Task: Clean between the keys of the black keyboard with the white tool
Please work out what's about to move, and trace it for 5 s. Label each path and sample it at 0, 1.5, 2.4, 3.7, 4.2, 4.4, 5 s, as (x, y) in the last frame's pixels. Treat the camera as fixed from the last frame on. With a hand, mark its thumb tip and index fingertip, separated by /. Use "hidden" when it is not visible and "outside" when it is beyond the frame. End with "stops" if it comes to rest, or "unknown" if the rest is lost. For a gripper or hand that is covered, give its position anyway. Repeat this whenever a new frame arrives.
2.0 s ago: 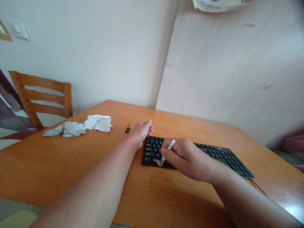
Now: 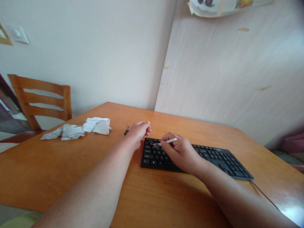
small white cleaning brush: (165, 142) (169, 154) (180, 126) (167, 142) (168, 147) (169, 148) (170, 150)
left hand: (151, 122)/(150, 128) (152, 123)/(150, 130) (167, 127)/(161, 141) (154, 124)/(153, 130) stops
right hand: (163, 143)/(163, 147) (168, 155)/(169, 163) (183, 121)/(182, 126) (165, 141)/(166, 147) (166, 147)/(168, 152) (167, 148)/(168, 153) (167, 149)/(167, 157)

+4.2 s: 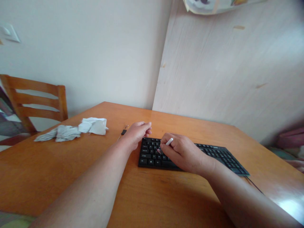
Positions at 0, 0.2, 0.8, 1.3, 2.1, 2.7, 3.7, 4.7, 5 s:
small white cleaning brush: (165, 146) (166, 147) (167, 149) (168, 154) (178, 125) (170, 133) (169, 142) (173, 149) (175, 134)
left hand: (151, 124)/(151, 129) (152, 123)/(151, 130) (152, 123)/(151, 130) (152, 123)/(151, 130) (164, 128)/(160, 140) (151, 121)/(149, 127) (152, 122)/(151, 129) (152, 123)/(151, 129) (160, 123)/(159, 130)
right hand: (163, 146)/(165, 151) (164, 147)/(165, 153) (164, 148)/(164, 156) (164, 150)/(168, 158) (183, 118)/(181, 123) (167, 133)/(167, 137) (167, 142)/(168, 147) (169, 148)/(173, 159) (173, 128)/(175, 135)

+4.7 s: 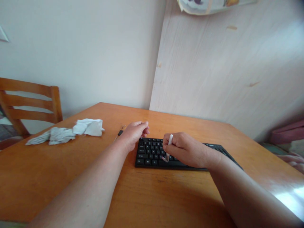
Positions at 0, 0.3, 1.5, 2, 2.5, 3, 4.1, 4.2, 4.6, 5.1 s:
small white cleaning brush: (169, 148) (171, 134) (156, 136) (155, 137) (153, 141) (154, 140) (164, 147) (164, 145) (155, 148) (170, 147)
left hand: (149, 123)/(148, 129) (156, 123)/(156, 130) (142, 123)/(143, 128) (143, 123)/(143, 128) (143, 122)/(143, 128) (144, 121)/(143, 128) (145, 122)/(144, 129) stops
right hand: (166, 148)/(170, 159) (169, 128)/(171, 134) (155, 138)/(154, 139) (153, 138)/(152, 139) (152, 140)/(151, 144) (152, 141)/(151, 145) (160, 143)/(163, 151) (160, 141)/(162, 147) (153, 147)/(154, 153) (169, 145)/(171, 151)

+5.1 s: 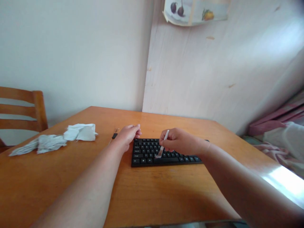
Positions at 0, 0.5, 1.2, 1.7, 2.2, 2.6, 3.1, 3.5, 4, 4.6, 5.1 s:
small white cleaning brush: (163, 145) (187, 145) (206, 140) (184, 138) (181, 135) (185, 134) (179, 133) (170, 136) (146, 145) (169, 146) (190, 146)
left hand: (141, 125)/(140, 131) (144, 125)/(140, 131) (148, 124)/(144, 129) (171, 140)/(173, 150) (169, 138)/(162, 152) (164, 133)/(163, 136) (168, 138)/(162, 146) (149, 125)/(145, 132) (142, 120)/(140, 128) (145, 124)/(143, 131) (148, 126)/(144, 133)
right hand: (162, 144)/(164, 149) (185, 145)/(187, 146) (204, 139)/(207, 142) (185, 133)/(184, 137) (187, 127)/(185, 133) (189, 127)/(188, 132) (182, 127)/(180, 132) (172, 131)/(173, 135) (144, 142)/(148, 145) (170, 141)/(171, 145) (190, 141)/(191, 145)

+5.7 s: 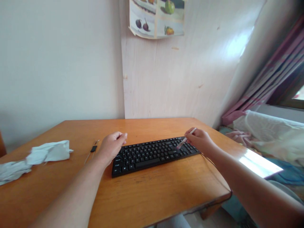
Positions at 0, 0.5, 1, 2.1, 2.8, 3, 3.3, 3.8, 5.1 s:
small white cleaning brush: (186, 138) (143, 143) (126, 150) (168, 142) (182, 135) (172, 135) (143, 140) (127, 146) (174, 137)
left hand: (128, 134)/(126, 141) (121, 128)/(123, 137) (117, 125)/(121, 135) (123, 129)/(123, 138) (124, 129)/(123, 139) (121, 129)/(123, 139) (117, 127)/(122, 138) (114, 125)/(121, 137) (122, 128)/(123, 139)
right hand: (184, 136)/(186, 137) (143, 138)/(145, 142) (125, 146)/(128, 149) (169, 139)/(169, 141) (181, 132)/(182, 135) (172, 131)/(173, 134) (143, 136)/(145, 139) (127, 142)/(128, 145) (175, 135)/(177, 139)

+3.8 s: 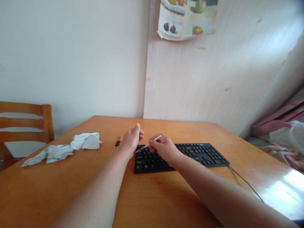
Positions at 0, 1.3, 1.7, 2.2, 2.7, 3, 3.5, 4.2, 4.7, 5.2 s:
small white cleaning brush: (149, 144) (196, 142) (207, 139) (166, 139) (150, 140) (165, 141) (187, 140) (200, 138) (204, 134) (201, 139)
left hand: (139, 123)/(143, 134) (145, 127)/(144, 137) (145, 127)/(144, 137) (142, 124)/(142, 135) (140, 122)/(142, 133) (142, 125)/(143, 135) (148, 129)/(145, 138) (157, 141)/(152, 142) (161, 158)/(156, 142) (161, 167)/(159, 144)
right hand: (149, 141)/(150, 143) (198, 139)/(199, 144) (207, 136)/(208, 140) (166, 134)/(167, 137) (150, 138)/(150, 140) (166, 138)/(166, 139) (188, 137)/(188, 139) (202, 137)/(203, 141) (206, 134)/(205, 135) (202, 141)/(201, 142)

